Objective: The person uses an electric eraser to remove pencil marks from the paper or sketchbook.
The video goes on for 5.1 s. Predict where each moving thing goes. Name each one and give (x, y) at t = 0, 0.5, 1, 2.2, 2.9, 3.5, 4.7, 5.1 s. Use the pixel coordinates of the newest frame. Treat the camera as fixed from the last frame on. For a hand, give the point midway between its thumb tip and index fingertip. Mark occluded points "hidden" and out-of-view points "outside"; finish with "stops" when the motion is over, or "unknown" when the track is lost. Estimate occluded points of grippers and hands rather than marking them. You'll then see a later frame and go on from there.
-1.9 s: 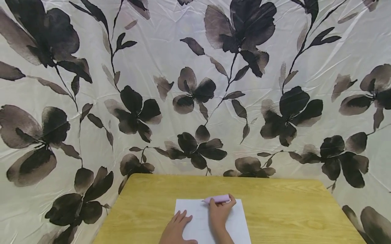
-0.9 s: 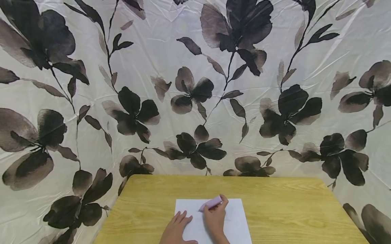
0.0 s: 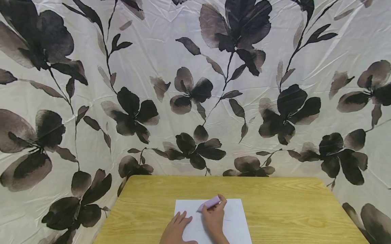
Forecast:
lilac electric eraser: (210, 203) (210, 203) (210, 202) (210, 202) (209, 202) (247, 198) (247, 212) (248, 211)
right hand: (206, 199) (206, 199) (205, 198) (204, 198) (204, 198) (243, 193) (242, 208) (242, 208)

